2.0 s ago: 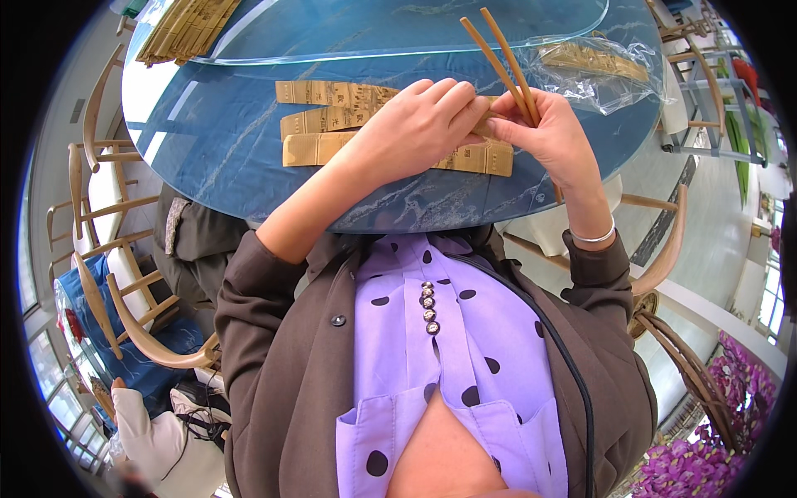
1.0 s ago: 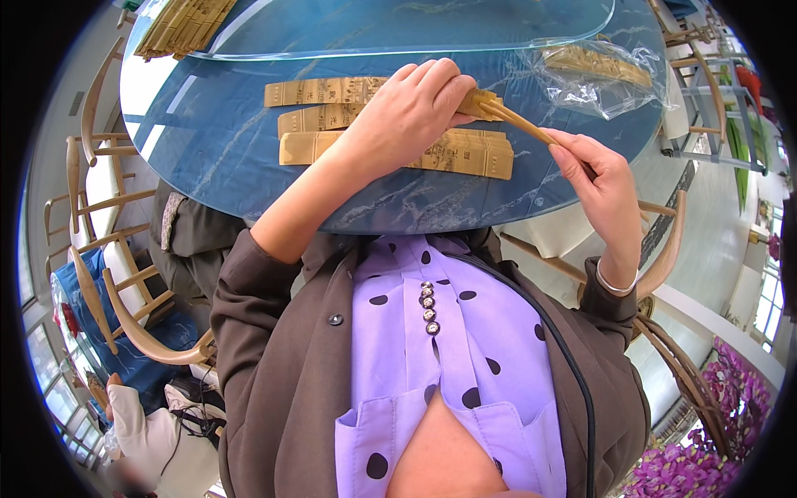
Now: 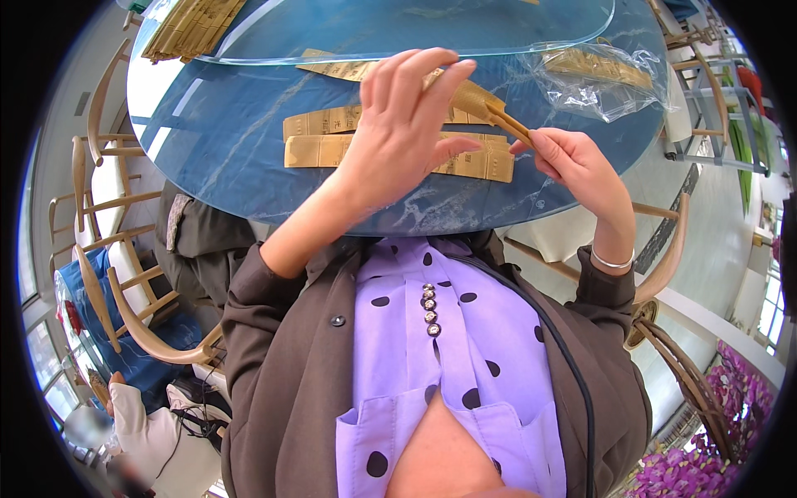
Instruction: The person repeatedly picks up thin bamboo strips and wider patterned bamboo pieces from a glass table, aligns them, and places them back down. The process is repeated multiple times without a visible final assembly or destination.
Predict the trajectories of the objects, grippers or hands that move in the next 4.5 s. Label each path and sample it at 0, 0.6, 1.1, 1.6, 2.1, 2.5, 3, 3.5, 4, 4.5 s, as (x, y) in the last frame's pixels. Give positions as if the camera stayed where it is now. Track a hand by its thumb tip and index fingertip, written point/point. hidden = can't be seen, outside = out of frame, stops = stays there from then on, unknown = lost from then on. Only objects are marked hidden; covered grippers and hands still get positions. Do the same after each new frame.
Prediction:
pair of wooden chopsticks: (529, 137) (474, 149) (468, 144) (409, 121) (430, 127) (433, 136) (432, 133) (435, 131) (429, 133) (425, 134)
printed brown paper chopstick sleeve: (405, 75) (366, 53) outside (259, 56) (282, 51) (292, 50) (285, 57) (295, 52) (295, 61) (308, 68)
left hand: (472, 132)/(466, 68) (400, 80)/(443, 90) (392, 27)/(416, 45) (277, 57)/(322, 52) (314, 64)/(368, 61) (306, 69)/(356, 62) (316, 78)/(353, 78) (350, 70)/(388, 79) (321, 74)/(368, 89) (330, 79)/(387, 84)
right hand: (531, 132)/(515, 155) (477, 152)/(453, 166) (479, 154)/(434, 166) (489, 198)/(483, 169) (506, 220)/(505, 186) (512, 228)/(510, 195) (509, 225)/(510, 192) (510, 220)/(510, 189) (504, 216)/(504, 186) (497, 218)/(496, 187)

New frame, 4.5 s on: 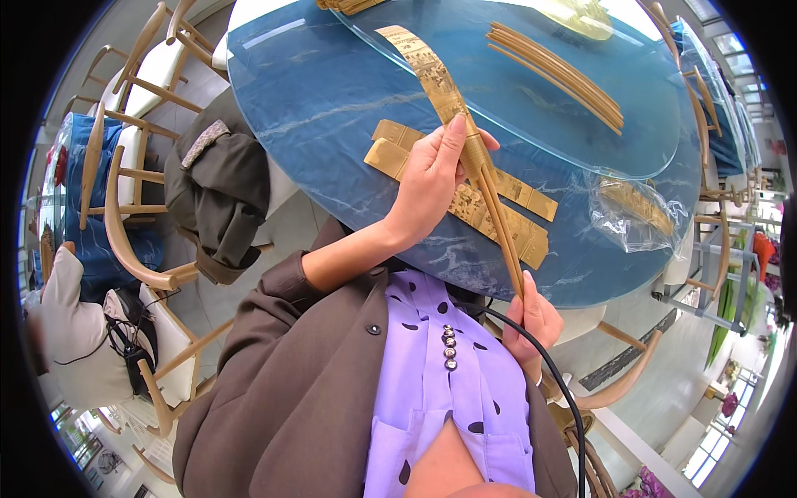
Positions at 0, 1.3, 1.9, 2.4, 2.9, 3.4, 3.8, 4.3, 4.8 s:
pair of wooden chopsticks: (491, 199) (483, 199) (478, 194) (481, 184) (479, 184) (480, 179) (480, 174) stops
printed brown paper chopstick sleeve: (445, 95) (455, 129) (448, 117) (464, 135) (467, 148) (479, 148) (483, 146) (487, 149) (481, 156)
left hand: (459, 116)/(493, 147) (459, 128)/(479, 151) (452, 117)/(469, 139) (476, 145)/(484, 166) (477, 140)/(480, 165) (487, 144)/(486, 167) (490, 146)/(480, 170) (494, 153)/(480, 174) (491, 148)/(490, 170)
right hand: (512, 292)/(527, 268) (501, 281)/(517, 257) (494, 282)/(512, 269) (487, 277)/(504, 261) (483, 280)/(496, 270) (467, 285)/(476, 272) (466, 282)/(474, 270) (472, 271)/(475, 263) (474, 268)/(481, 254)

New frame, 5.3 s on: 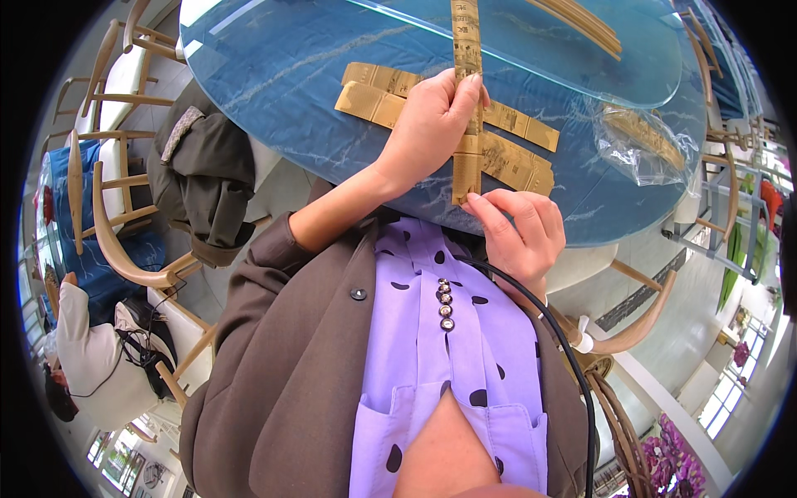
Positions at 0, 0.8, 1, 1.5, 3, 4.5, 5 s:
pair of wooden chopsticks: (468, 100) (470, 85) (480, 74) (475, 79) outside hidden hidden
printed brown paper chopstick sleeve: (468, 87) (470, 80) (481, 69) (476, 71) outside hidden hidden
pair of wooden chopsticks: (567, 21) (567, 21) (567, 21) (567, 21) (567, 21) (544, 5) (542, 10)
left hand: (478, 78)/(480, 106) (481, 91)/(486, 112) (480, 74)/(487, 103) (487, 71)/(482, 101) outside (398, 101)/(401, 74) (419, 109)/(424, 92)
right hand: (475, 211)/(478, 198) (455, 203)/(470, 166) (460, 201)/(466, 176) (463, 201)/(477, 175) (506, 136)/(515, 126) (523, 6)/(536, 2) (515, 10)/(533, 7)

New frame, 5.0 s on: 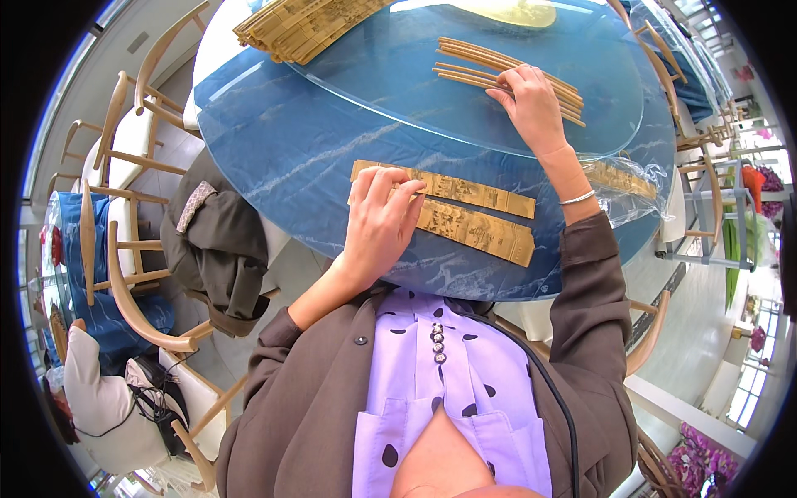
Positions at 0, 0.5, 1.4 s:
pair of wooden chopsticks: (511, 91) (507, 108) (661, 172)
left hand: (416, 199)/(420, 186) (414, 198)/(415, 187) (437, 201)/(436, 187)
right hand: (488, 91)/(503, 84) (482, 104)/(500, 96) (704, 163)/(652, 144)

